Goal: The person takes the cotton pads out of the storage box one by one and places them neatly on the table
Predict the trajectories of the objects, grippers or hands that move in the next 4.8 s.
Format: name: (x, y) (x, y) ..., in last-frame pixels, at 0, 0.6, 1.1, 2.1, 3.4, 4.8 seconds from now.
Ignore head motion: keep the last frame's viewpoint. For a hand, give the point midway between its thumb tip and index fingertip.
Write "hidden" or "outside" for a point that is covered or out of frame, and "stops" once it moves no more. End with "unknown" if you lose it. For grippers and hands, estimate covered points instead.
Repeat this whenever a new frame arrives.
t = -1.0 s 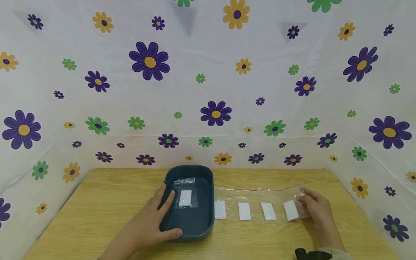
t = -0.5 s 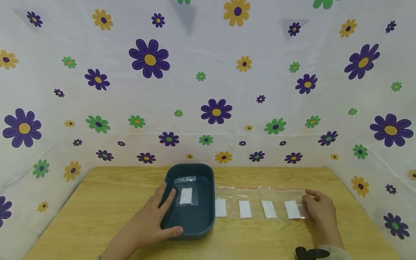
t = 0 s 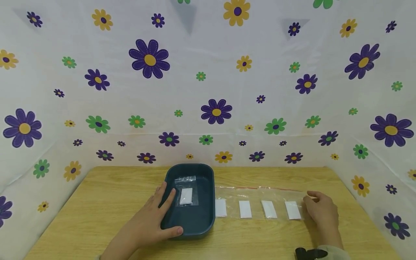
right hand: (295, 190) (296, 189) (293, 186) (229, 171) (193, 171) (187, 173)

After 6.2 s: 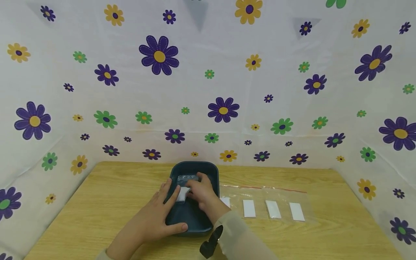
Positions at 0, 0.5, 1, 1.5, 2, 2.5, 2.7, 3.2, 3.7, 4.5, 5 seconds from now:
white cotton pad in clear zip bag: (184, 191) (183, 192) (195, 191) (200, 192) (211, 189) (225, 191) (234, 193) (245, 194) (255, 194) (273, 193) (288, 193)
right hand: (187, 175) (180, 176) (196, 173) (201, 175) (209, 173) (226, 174) (234, 176) (244, 178) (254, 177) (272, 176) (286, 176)

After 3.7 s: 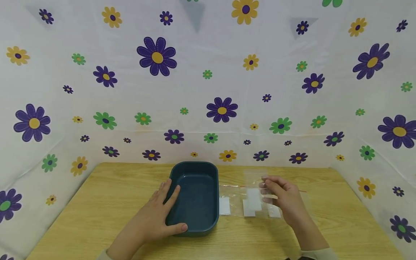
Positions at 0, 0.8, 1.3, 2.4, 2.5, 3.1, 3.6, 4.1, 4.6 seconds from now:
white cotton pad in clear zip bag: (254, 194) (273, 193) (287, 192) (308, 196) (308, 196) (314, 200) (317, 202) (320, 206) (322, 207)
right hand: (253, 177) (271, 175) (285, 175) (305, 179) (305, 180) (309, 183) (312, 186) (316, 189) (316, 189)

